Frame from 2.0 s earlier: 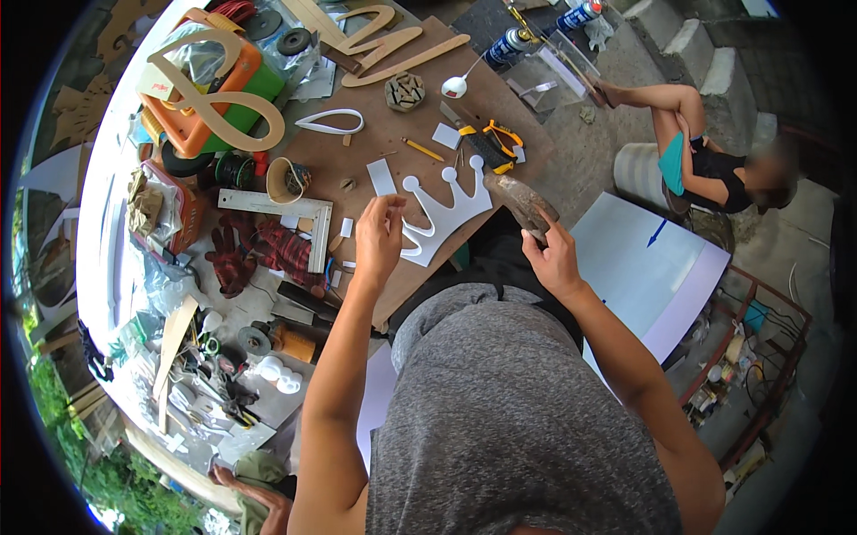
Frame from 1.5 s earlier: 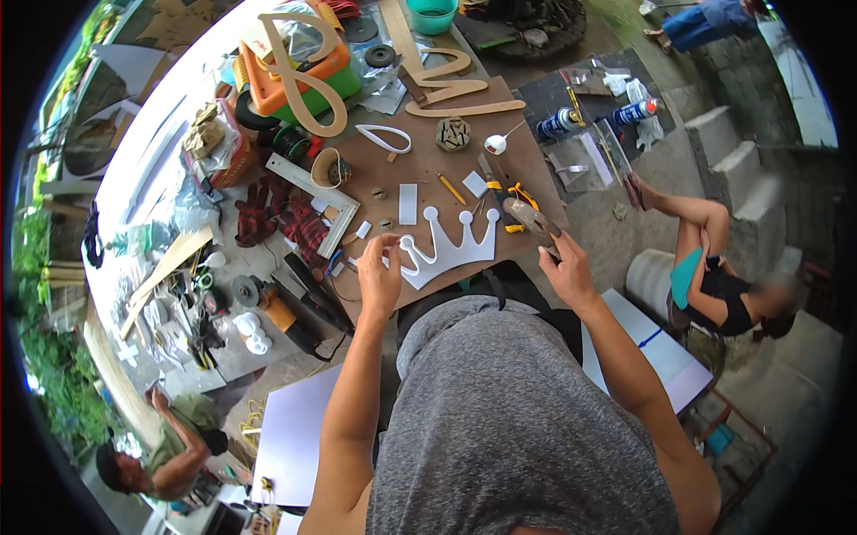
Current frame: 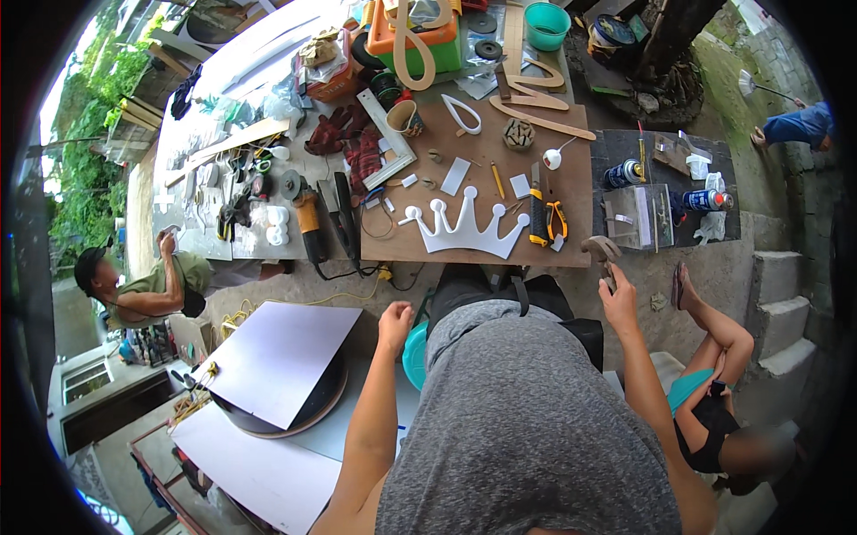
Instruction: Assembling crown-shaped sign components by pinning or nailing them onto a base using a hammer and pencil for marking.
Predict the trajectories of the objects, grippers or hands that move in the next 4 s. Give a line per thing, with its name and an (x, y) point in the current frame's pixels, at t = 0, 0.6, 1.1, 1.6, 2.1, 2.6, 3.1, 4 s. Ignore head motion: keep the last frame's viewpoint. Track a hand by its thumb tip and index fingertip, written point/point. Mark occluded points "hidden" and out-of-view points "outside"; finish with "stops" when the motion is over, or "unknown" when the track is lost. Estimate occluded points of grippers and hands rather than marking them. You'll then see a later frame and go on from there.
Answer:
claw hammer: (605, 263) (603, 265) (598, 262) (600, 263) (597, 261) (594, 253) stops
left hand: (408, 308)/(409, 304) (406, 317)/(407, 315) (410, 302)/(411, 299) (413, 305)/(414, 302) (410, 305)/(412, 303) (411, 299)/(412, 297) (412, 283)/(411, 281) (417, 293)/(417, 290)
right hand: (602, 280)/(611, 263) (599, 281)/(607, 264) (595, 279)/(603, 262) (597, 280)/(606, 263) (595, 278)/(604, 260) (591, 273)/(600, 256) stops

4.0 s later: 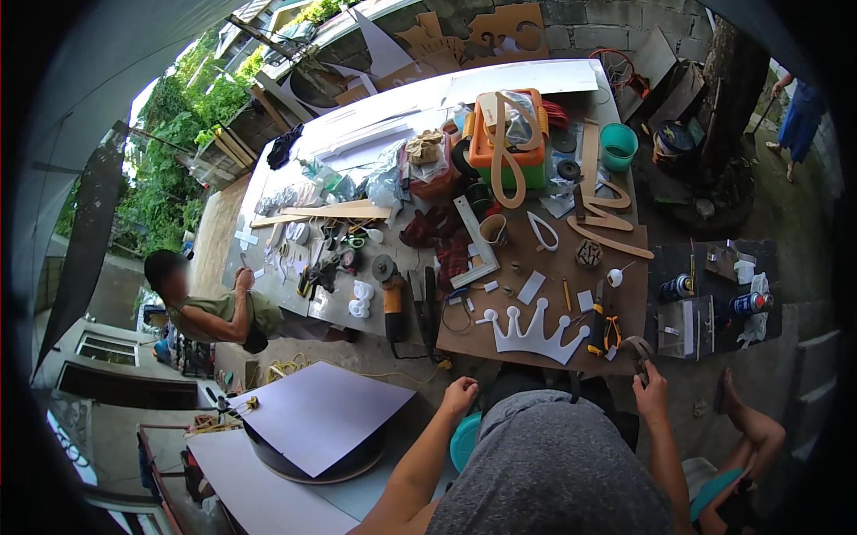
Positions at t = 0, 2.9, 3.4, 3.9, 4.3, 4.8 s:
claw hammer: (640, 360) (632, 361) (635, 359) (629, 360) (626, 347) (636, 331)
right hand: (635, 376)/(645, 360) (632, 380)/(641, 363) (638, 378)/(647, 359) (630, 380)/(639, 361) (619, 372)/(632, 359) (631, 338)/(646, 333)

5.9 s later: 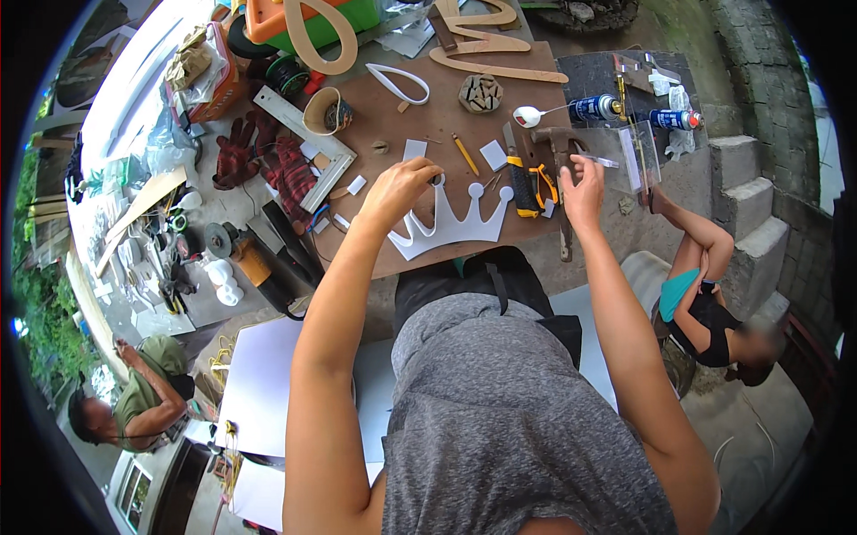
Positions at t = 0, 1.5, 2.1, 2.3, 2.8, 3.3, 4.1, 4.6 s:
yellow pencil: (466, 155) (459, 153) (459, 156) (456, 161) (454, 163) (455, 162) (478, 153) (469, 173)
right hand: (561, 171)/(570, 160) (467, 165)/(470, 149) (462, 174)/(461, 172) (460, 177)/(457, 174) (457, 176)/(454, 174) (456, 174)/(453, 171) (476, 167)/(472, 164) (461, 180)/(460, 174)

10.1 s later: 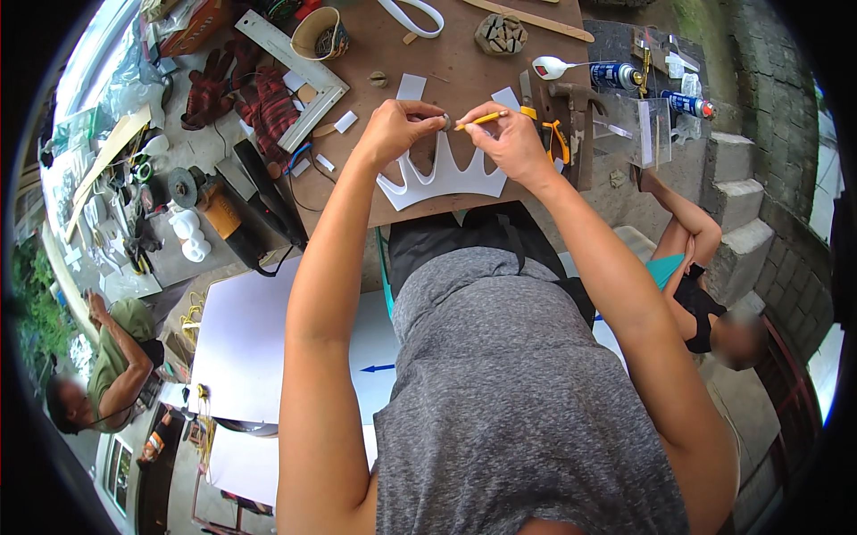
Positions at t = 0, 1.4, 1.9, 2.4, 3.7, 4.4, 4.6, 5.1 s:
claw hammer: (578, 124) (578, 124) (578, 124) (578, 124) (578, 124) (566, 135) stops
yellow pencil: (483, 119) (478, 97) (473, 85) (467, 82) (471, 89) stops
small gray metal cylinder: (445, 122) (438, 123) (413, 111) (373, 113) stops
left hand: (440, 124)/(437, 117) (427, 132)/(444, 115) (408, 124)/(420, 102) (370, 127)/(373, 105) (425, 176)/(426, 164) (478, 123)/(473, 117) (479, 126)/(475, 119) (459, 165)/(455, 159)
right hand: (469, 129)/(466, 126) (474, 113)/(488, 111) (467, 102)/(483, 99) (462, 105)/(479, 87) (560, 152)/(563, 150) (560, 160)/(571, 147) (556, 157)/(570, 143) (554, 145)/(568, 136)

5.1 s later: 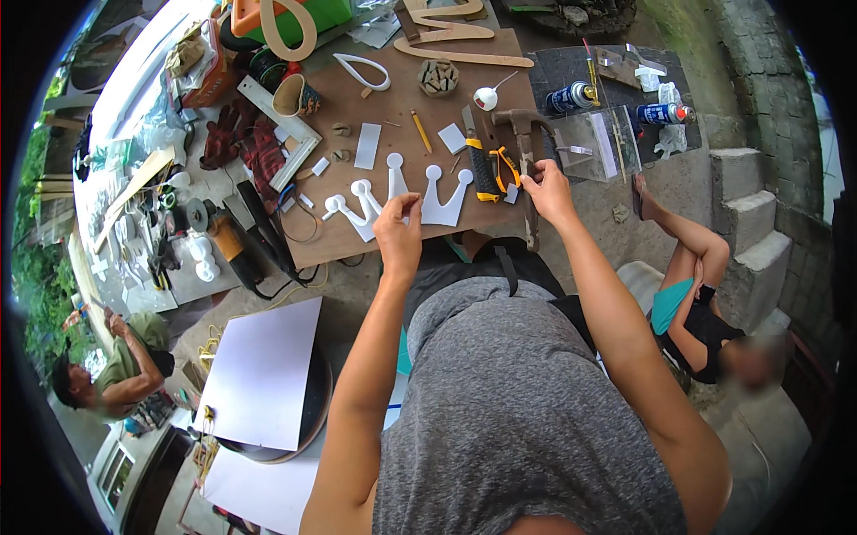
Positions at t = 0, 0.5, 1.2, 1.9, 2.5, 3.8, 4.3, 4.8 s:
claw hammer: (528, 160) (541, 158) (492, 194) (466, 209) (476, 200) (530, 200) (516, 205) (503, 203)
thin metal nail: (392, 123) (392, 123) (392, 123) (392, 123) (392, 123) (397, 175) (415, 209) (418, 208)
thin metal nail: (406, 214) (413, 206) (421, 202) (428, 201) (423, 199) hidden hidden hidden
left hand: (418, 200)/(415, 195) (420, 194)/(418, 189) (426, 192)/(425, 188) (430, 195)/(427, 186) (428, 198)/(421, 185) (404, 173)/(404, 163) (422, 201)/(418, 198) (421, 202)/(419, 198)
right hand: (521, 177)/(536, 167) (532, 171)/(539, 165) (506, 216)/(509, 190) (478, 228)/(475, 202) (487, 224)/(486, 198) (529, 230)/(537, 209) (519, 233)/(523, 210) (508, 232)/(511, 209)

